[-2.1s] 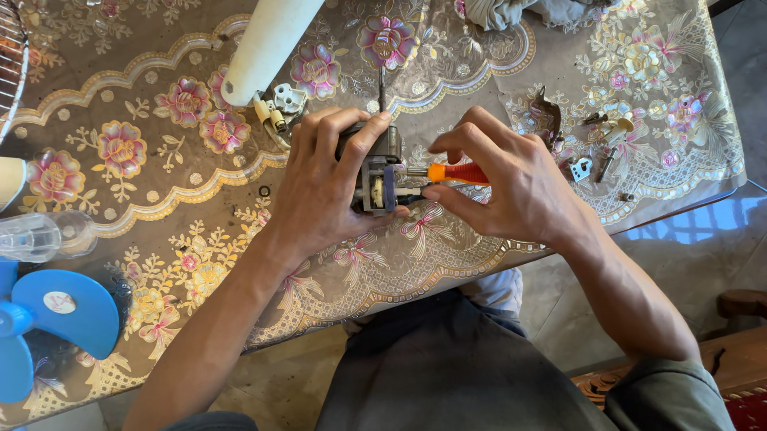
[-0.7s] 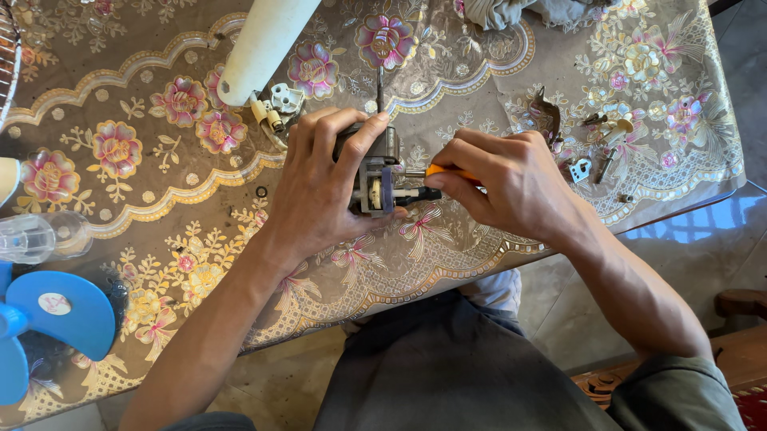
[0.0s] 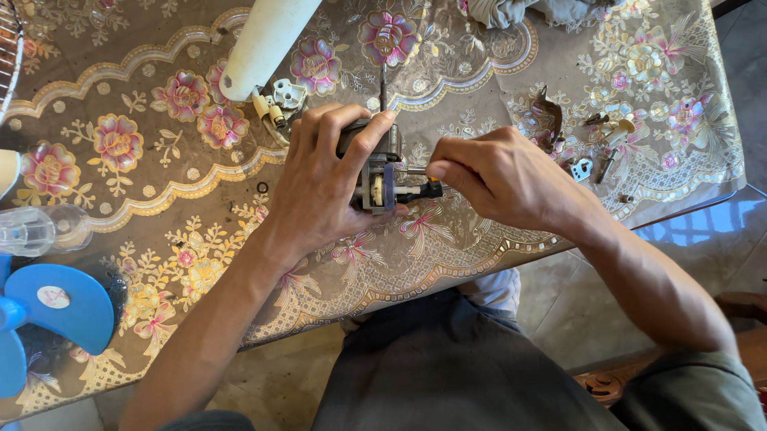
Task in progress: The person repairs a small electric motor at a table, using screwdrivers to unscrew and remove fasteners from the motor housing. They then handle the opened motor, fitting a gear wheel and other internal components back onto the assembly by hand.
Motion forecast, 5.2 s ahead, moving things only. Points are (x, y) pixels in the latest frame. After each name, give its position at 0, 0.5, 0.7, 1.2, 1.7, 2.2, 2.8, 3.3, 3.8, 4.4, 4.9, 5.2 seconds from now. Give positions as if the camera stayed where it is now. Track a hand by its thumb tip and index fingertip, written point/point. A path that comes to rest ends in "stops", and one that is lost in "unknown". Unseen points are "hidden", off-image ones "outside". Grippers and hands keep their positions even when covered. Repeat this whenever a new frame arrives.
small electric fan motor with gearbox: (374, 163) (377, 150) (374, 143) (372, 145) (368, 153) (357, 151) (377, 158) (398, 137) (434, 152) (418, 148) (359, 116) (344, 93)
orange and red screwdriver: (439, 171) (445, 156) (452, 151) (446, 152) (432, 165) (434, 164) (457, 168) (476, 148) (479, 155) (482, 162) (410, 127) (413, 98)
left hand: (405, 216)/(390, 115) (405, 203)/(394, 99) (403, 194)/(389, 90) (402, 199)/(388, 96) (395, 204)/(383, 102) (388, 208)/(372, 104) (407, 210)/(391, 108) (430, 187)/(410, 91) (455, 196)/(446, 110) (439, 188)/(423, 108) (387, 159)/(359, 79) (374, 136)/(339, 58)
right hand: (429, 181)/(440, 165) (436, 162)/(450, 158) (431, 167)/(451, 137) (423, 167)/(439, 145) (430, 161)/(446, 155) (412, 169)/(430, 152) (432, 171)/(444, 160) (453, 153)/(475, 133) (476, 169)/(489, 166) (455, 154)/(467, 138) (396, 136)/(395, 110) (397, 101)/(402, 87)

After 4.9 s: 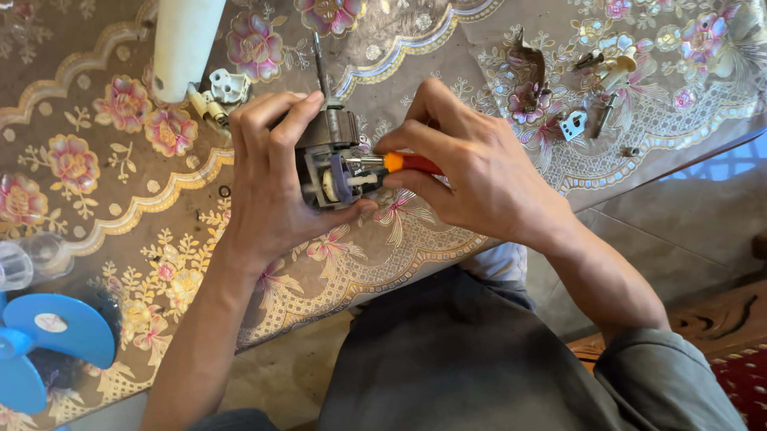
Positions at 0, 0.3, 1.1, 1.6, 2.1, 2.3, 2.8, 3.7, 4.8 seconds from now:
small electric fan motor with gearbox: (328, 152) (304, 115) (305, 122) (286, 140) (264, 149) (269, 158) (272, 157) (264, 168) (278, 147)
orange and red screwdriver: (409, 163) (410, 107) (386, 116) (342, 125) (319, 140) (324, 152) (340, 146) (321, 168) (350, 138)
left hand: (383, 204)/(315, 98) (362, 167)/(284, 65) (357, 166)/(283, 76) (335, 182)/(263, 91) (316, 194)/(234, 102) (323, 200)/(240, 112) (325, 201)/(245, 110) (315, 210)/(239, 125) (332, 193)/(257, 101)
right hand: (389, 179)/(381, 140) (387, 117)/(392, 93) (350, 131)/(351, 105) (307, 148)/(312, 126) (286, 159)/(292, 139) (293, 167)/(298, 148) (303, 160)/(308, 140) (296, 178)/(290, 161) (348, 147)/(338, 127)

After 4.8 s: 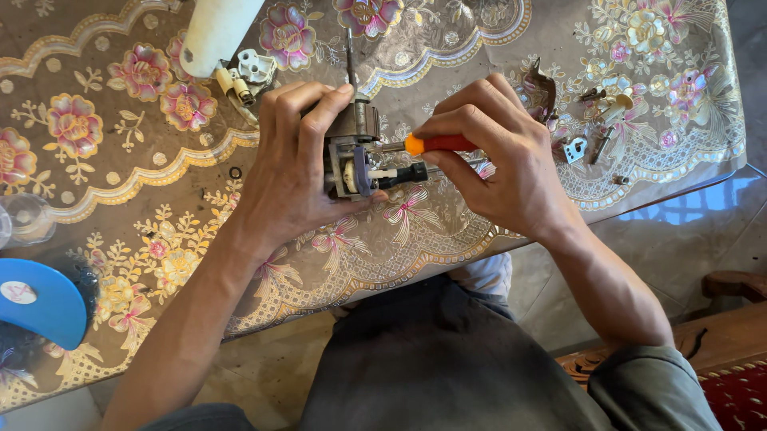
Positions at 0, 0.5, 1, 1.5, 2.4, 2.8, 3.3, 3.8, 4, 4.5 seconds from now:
small electric fan motor with gearbox: (350, 144) (338, 142) (326, 142) (328, 142) (343, 145) (349, 148) (361, 152) (366, 150) (362, 149) (349, 152)
orange and red screwdriver: (434, 144) (419, 144) (407, 138) (410, 136) (428, 142) (432, 147) (448, 155) (445, 152) (448, 156) (435, 151)
left hand: (391, 201)/(347, 90) (380, 199)/(332, 89) (371, 200)/(317, 88) (370, 197)/(321, 90) (384, 202)/(337, 87) (390, 204)/(344, 92) (397, 209)/(357, 97) (402, 203)/(363, 95) (401, 204)/(357, 93) (388, 208)/(347, 100)
right hand: (426, 153)/(428, 131) (410, 153)/(410, 128) (410, 152)/(422, 115) (435, 120)/(453, 108) (456, 132)/(479, 121) (451, 137)/(476, 127) (474, 144)/(483, 135) (461, 141)/(474, 130) (475, 156)/(481, 137) (434, 141)/(439, 137)

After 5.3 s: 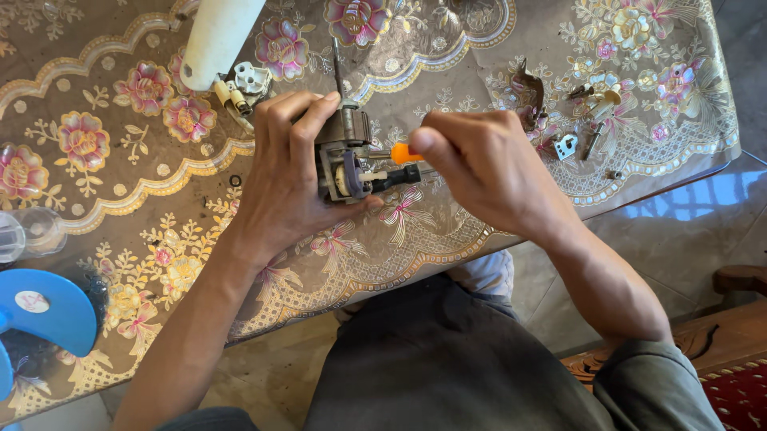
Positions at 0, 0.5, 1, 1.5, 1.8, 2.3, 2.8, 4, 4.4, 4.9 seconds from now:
small electric fan motor with gearbox: (343, 150) (350, 144) (353, 129) (345, 131) (348, 136) (350, 141) (347, 142) (348, 136) (359, 135) (427, 126)
orange and red screwdriver: (411, 152) (427, 140) (431, 130) (421, 131) (419, 138) (403, 147) (401, 136) (453, 104) (543, 93) (569, 142)
left hand: (387, 205)/(332, 98) (393, 208)/(338, 95) (393, 190)/(341, 78) (387, 193)/(332, 80) (390, 198)/(339, 86) (393, 201)/(342, 90) (390, 202)/(338, 90) (368, 203)/(349, 87) (344, 185)/(387, 100) (428, 206)/(480, 93)
right hand: (418, 145)/(421, 143) (420, 147)/(437, 127) (416, 133)/(417, 119) (405, 131)/(409, 121) (412, 130)/(417, 127) (403, 152)/(417, 140) (408, 147)/(399, 121) (399, 103)/(400, 113) (498, 62)/(495, 79) (500, 119)/(513, 101)

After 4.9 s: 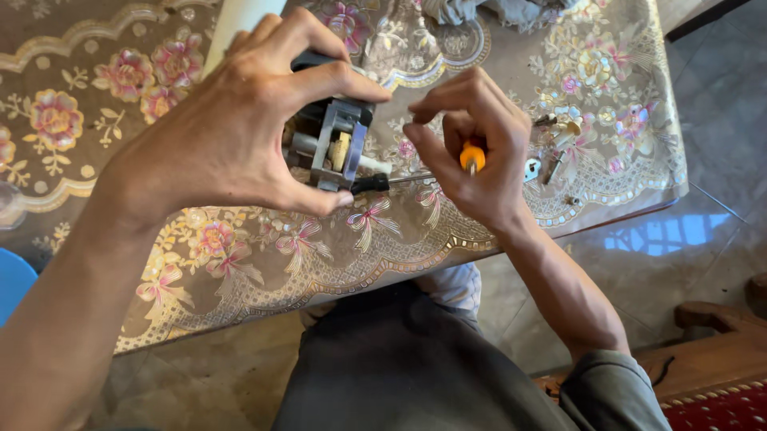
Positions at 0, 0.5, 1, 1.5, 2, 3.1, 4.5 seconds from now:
small electric fan motor with gearbox: (331, 126) (320, 150) (321, 169) (308, 163) (316, 166) (386, 149) (368, 159)
orange and red screwdriver: (472, 156) (429, 194) (421, 207) (464, 195) (558, 171) (576, 175) (589, 177)
small metal bracket plate with holes: (531, 169) (531, 169) (531, 169) (531, 169) (531, 169) (525, 158) (525, 151)
small dark screw: hidden hidden hidden (396, 156) (509, 136) hidden (553, 144)
left hand: (336, 204)/(378, 99) (322, 232)/(357, 111) (328, 250)/(357, 129) (325, 245)/(342, 120) (333, 227)/(338, 126) (393, 193)/(384, 117) (389, 202)/(368, 120)
right hand: (412, 128)/(421, 112) (359, 167)/(362, 155) (352, 193)/(365, 171) (412, 146)/(427, 141) (518, 149)/(532, 128) (551, 145)/(557, 137) (555, 146)/(565, 141)

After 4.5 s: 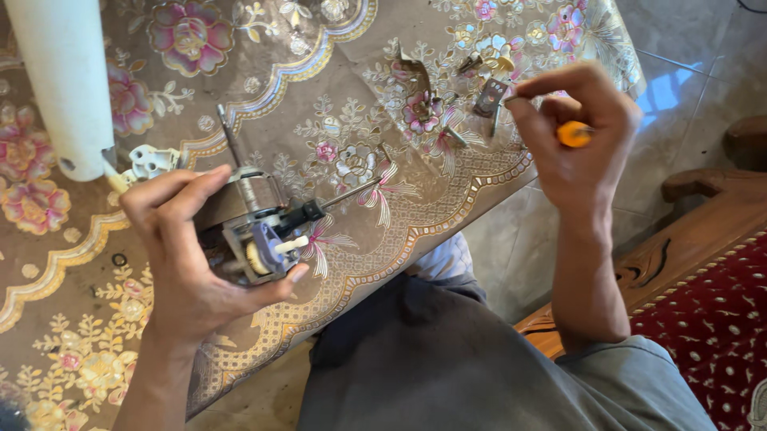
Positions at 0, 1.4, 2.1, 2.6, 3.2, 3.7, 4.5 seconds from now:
small electric fan motor with gearbox: (246, 225) (237, 244) (250, 235) (242, 237) (241, 230) (266, 226) (273, 204)
orange and red screwdriver: (574, 134) (479, 77) (458, 90) (508, 57) (519, 157) (390, 210) (353, 171)
small dark screw: (508, 99) hidden hidden hidden hidden (304, 226) (298, 204)
left hand: (308, 265)/(214, 174) (291, 276)/(210, 193) (301, 270)/(221, 186) (296, 268)/(214, 186) (293, 266)/(213, 181) (308, 266)/(242, 180) (324, 238)/(254, 154)
right hand: (512, 101)/(524, 90) (438, 85)/(458, 66) (451, 82)/(430, 71) (499, 49)/(481, 34) (436, 144)/(451, 132) (341, 226)/(324, 216) (312, 209)/(301, 188)

